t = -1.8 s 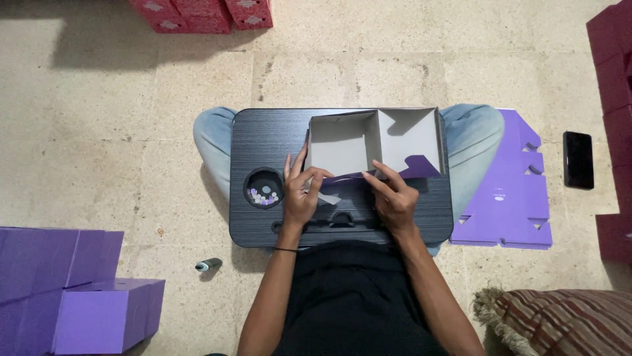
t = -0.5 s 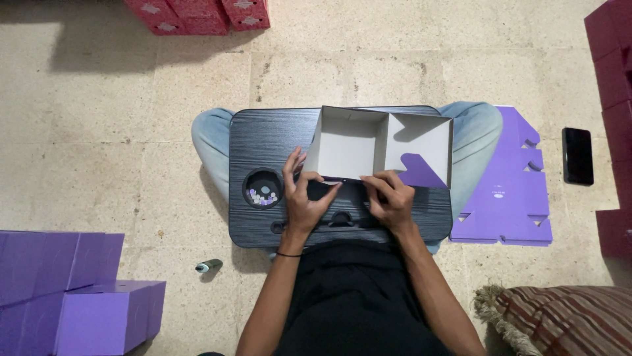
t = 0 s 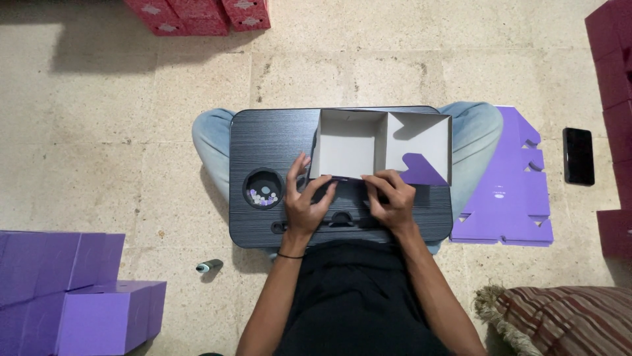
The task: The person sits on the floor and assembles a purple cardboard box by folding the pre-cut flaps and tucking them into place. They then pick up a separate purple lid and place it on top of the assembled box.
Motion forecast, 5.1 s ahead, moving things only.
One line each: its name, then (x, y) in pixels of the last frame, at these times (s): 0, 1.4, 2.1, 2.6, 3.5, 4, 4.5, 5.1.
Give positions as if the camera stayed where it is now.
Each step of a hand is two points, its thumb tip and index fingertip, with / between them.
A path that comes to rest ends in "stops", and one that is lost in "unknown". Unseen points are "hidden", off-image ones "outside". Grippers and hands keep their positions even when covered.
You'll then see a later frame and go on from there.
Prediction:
purple cardboard box with hinged lid: (381, 147) (358, 128) (347, 143) (348, 142) (345, 140) (347, 142) stops
left hand: (335, 183)/(328, 179) (335, 183)/(324, 157) (305, 177)/(320, 167) (289, 172)/(304, 170) (307, 164)/(303, 149) (327, 167)/(319, 159) (324, 168)/(315, 160) (296, 98)/(296, 103)
right hand: (369, 180)/(362, 179) (381, 173)/(398, 153) (397, 175)/(377, 165) (405, 164)/(391, 166) (394, 159)/(392, 145) (379, 170)/(381, 157) (385, 161)/(386, 158) (398, 71)/(387, 86)

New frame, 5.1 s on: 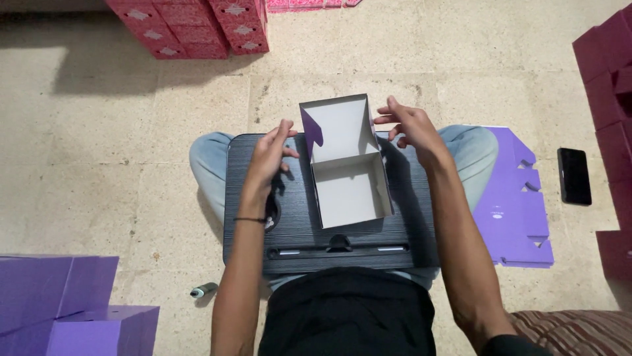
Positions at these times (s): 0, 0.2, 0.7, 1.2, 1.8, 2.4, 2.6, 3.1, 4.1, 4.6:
purple cardboard box with hinged lid: (346, 164) (344, 164) (349, 164) (354, 174) (352, 179) (356, 184) (355, 185) (354, 187) (354, 187) (350, 192)
left hand: (291, 124)/(292, 127) (315, 115)/(308, 117) (314, 147)/(303, 122) (315, 174)/(312, 134) (316, 183)/(313, 142) (318, 194)/(319, 156) (319, 196)/(321, 161) (319, 198)/(323, 163) (316, 210)/(321, 179) (319, 233)/(322, 202)
right hand: (390, 97)/(380, 110) (366, 114)/(370, 114) (383, 141)/(383, 114) (394, 165)/(390, 132) (396, 173)/(391, 142) (391, 175)/(385, 142) (390, 179)/(385, 144) (392, 182)/(387, 146) (391, 203)/(390, 171) (400, 213)/(393, 194)

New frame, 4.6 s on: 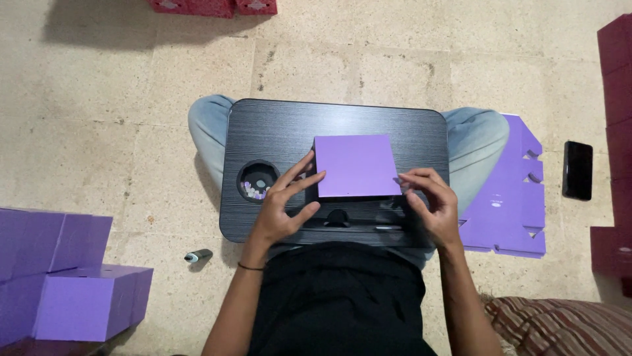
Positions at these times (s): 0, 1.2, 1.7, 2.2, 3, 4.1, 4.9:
purple cardboard box with hinged lid: (355, 168) (358, 136) (357, 139) (357, 139) (358, 139) (358, 138) (360, 153)
left hand: (320, 207)/(326, 175) (325, 160)/(328, 142) (324, 163)/(327, 145) (336, 170)/(328, 144) (332, 166)/(329, 144) (322, 161)/(330, 146) (325, 185)/(315, 143)
right hand: (404, 193)/(399, 173) (398, 160)/(398, 149) (397, 163)/(398, 154) (387, 168)/(395, 153) (392, 168)/(398, 152) (395, 165)/(392, 161) (389, 175)/(402, 171)

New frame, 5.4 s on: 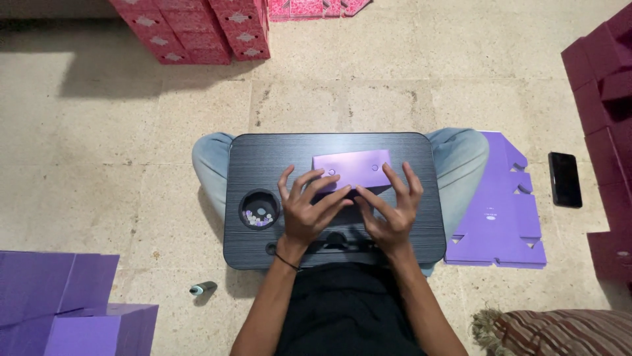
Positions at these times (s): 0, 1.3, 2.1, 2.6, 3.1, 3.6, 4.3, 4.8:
purple cardboard box with hinged lid: (352, 173) (347, 200) (344, 204) (344, 198) (336, 193) (345, 202) (346, 211) (350, 215)
left hand: (350, 200)/(350, 190) (329, 219)/(314, 179) (327, 196)/(323, 186) (318, 180)/(323, 173) (330, 216)/(292, 160) (320, 197)/(320, 185) (299, 186)/(312, 174) (334, 195)/(333, 190)
right hand: (358, 196)/(359, 190) (350, 181)/(362, 166) (352, 198)/(350, 192) (356, 183)/(356, 182) (389, 177)/(382, 175) (353, 193)/(353, 190) (373, 189)/(370, 187) (364, 196)/(358, 189)

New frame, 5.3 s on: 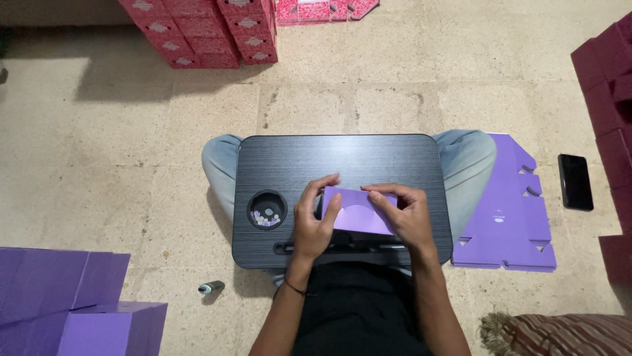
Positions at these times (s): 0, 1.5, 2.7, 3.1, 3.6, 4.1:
purple cardboard box with hinged lid: (358, 211) (321, 192) (359, 214) (360, 213) (358, 209) (364, 195)
left hand: (340, 194)/(338, 182) (321, 207)/(268, 191) (342, 213)/(345, 207) (346, 215)/(346, 212) (312, 203)/(308, 188) (327, 218)/(307, 192)
right hand: (368, 194)/(365, 189) (363, 209)/(377, 173) (371, 215)/(370, 213) (374, 226)/(373, 207) (379, 217)/(384, 188) (382, 216)/(397, 192)

